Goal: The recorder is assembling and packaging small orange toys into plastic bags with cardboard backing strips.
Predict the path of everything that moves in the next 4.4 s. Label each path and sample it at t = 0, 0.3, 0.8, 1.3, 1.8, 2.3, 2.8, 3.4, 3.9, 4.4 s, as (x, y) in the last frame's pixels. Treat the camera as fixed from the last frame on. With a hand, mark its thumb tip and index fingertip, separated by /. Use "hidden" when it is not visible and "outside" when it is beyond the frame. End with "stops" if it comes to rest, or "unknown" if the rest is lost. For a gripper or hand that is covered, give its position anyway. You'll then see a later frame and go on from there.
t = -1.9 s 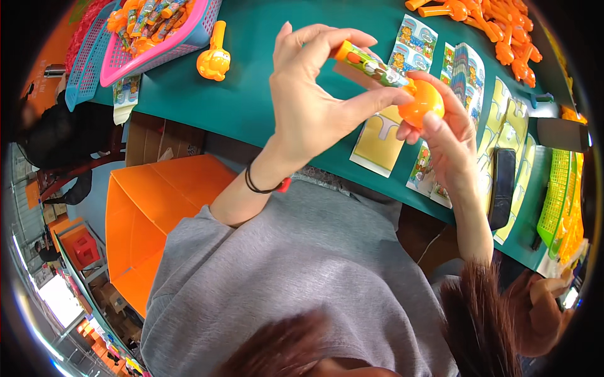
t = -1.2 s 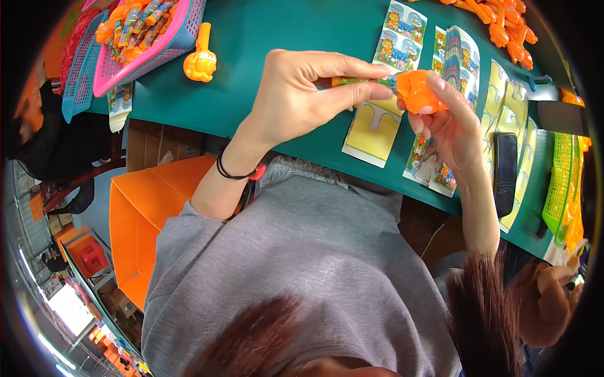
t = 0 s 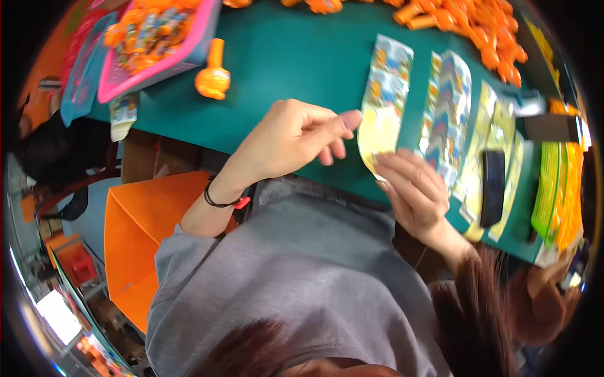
yellow sticker backing strip: (382, 115) (389, 138) (385, 151) (386, 149) (388, 143) (388, 142) (395, 134) (392, 161) stops
colorful cartoon sticker: (386, 90) (405, 110) (396, 107) (388, 106) (388, 106) (387, 101) (388, 107) (404, 101) (389, 69) (385, 62)
orange cat toy with handle: (436, 20) (436, 20) (436, 20) (436, 20) (436, 20) (436, 20) (436, 20) (436, 20) (438, 19) (435, 96)
colorful cartoon sticker: (393, 55) (420, 75) (405, 69) (387, 71) (390, 72) (389, 73) (401, 78) (412, 82) stops
left hand: (349, 115)/(345, 127) (376, 126)/(380, 125) (376, 136)/(383, 127) (376, 135)/(379, 129) (375, 134)/(381, 127) (376, 133)/(382, 126) (393, 164)/(394, 156) (387, 108)/(392, 112) (386, 114)/(376, 81) (394, 116)/(372, 70)
right hand: (382, 178)/(381, 168) (360, 209)/(359, 198) (395, 144)/(395, 120) (393, 139)/(391, 123) (396, 133)/(392, 121) (396, 125)/(394, 115) (400, 114)/(400, 109) (401, 139)/(396, 122) (452, 36)/(450, 13) (443, 102)/(449, 91)

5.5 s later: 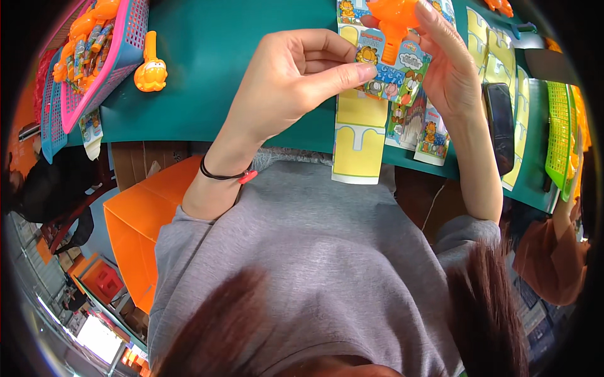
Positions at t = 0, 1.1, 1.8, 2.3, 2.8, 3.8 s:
colorful cartoon sticker: (389, 74) (387, 71) (366, 66) (341, 14) (335, 21) (332, 51)
orange cat toy with handle: (394, 26) (389, 28) (376, 30) (372, 18) (347, 36) (368, 56)
left hand: (364, 74)/(366, 66) (365, 70)/(363, 63) (382, 61)/(333, 9) (326, 44)/(296, 10) (304, 30)/(293, 26) (335, 66)/(344, 32)
right hand: (422, 1)/outside (419, 5)/outside (411, 16)/(387, 5) (385, 46)/(383, 6) (397, 36)/(364, 27) (410, 30)/(374, 49)

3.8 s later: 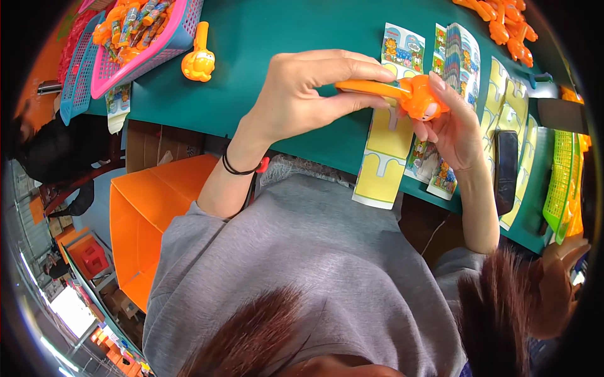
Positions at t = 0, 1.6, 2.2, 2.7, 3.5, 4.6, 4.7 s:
yellow sticker backing strip: (392, 118) (386, 111) (385, 115) (376, 110) (369, 114) stops
colorful cartoon sticker: (403, 47) (408, 53) (386, 50) (451, 45) (378, 42) (421, 112) (430, 122)
orange cat toy with handle: hidden hidden hidden hidden outside (441, 68) (450, 77)
left hand: (374, 97)/(389, 70) (384, 83)/(391, 81) (380, 85)/(390, 73) (373, 67)/(374, 20) (355, 53)/(358, 53) (382, 82)/(383, 77) (402, 109)/(401, 104)
right hand: (441, 75)/(406, 86) (432, 44)/(435, 27) (405, 71)/(398, 58) (441, 63)/(446, 54) outside (475, 66)/(450, 39) (513, 106)/(495, 56)

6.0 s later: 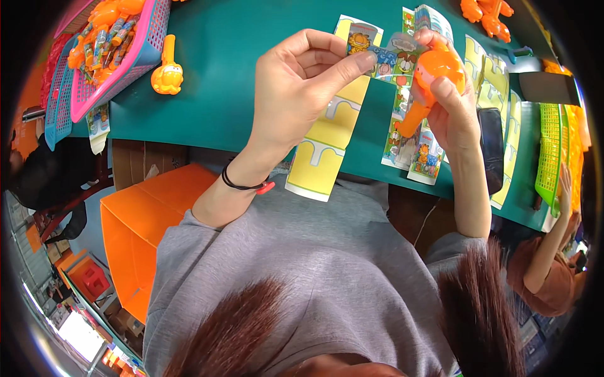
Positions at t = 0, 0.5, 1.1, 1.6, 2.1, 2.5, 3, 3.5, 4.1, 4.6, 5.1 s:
colorful cartoon sticker: (385, 58) (381, 72) (396, 97) (405, 107) (396, 104) (384, 79) (399, 105) (400, 108) stops
orange cat toy with handle: (432, 87) (431, 87) (415, 56) (415, 66) (404, 63) (400, 55) (406, 63) (407, 66) stops
left hand: (369, 63)/(351, 55) (363, 76)/(354, 50) (378, 93)/(377, 83) (388, 103)/(386, 92) (384, 102)/(377, 90) (364, 83)/(361, 67) (380, 104)/(377, 96) (386, 106)/(379, 98) (385, 109)/(380, 99) stops
right hand: (430, 74)/(413, 24) (423, 64)/(411, 47) (459, 30)/(420, 20) (485, 49)/(424, 8) (429, 36)/(403, 10) (425, 41)/(406, 11) (429, 38)/(404, 9) (430, 39)/(402, 6) unknown

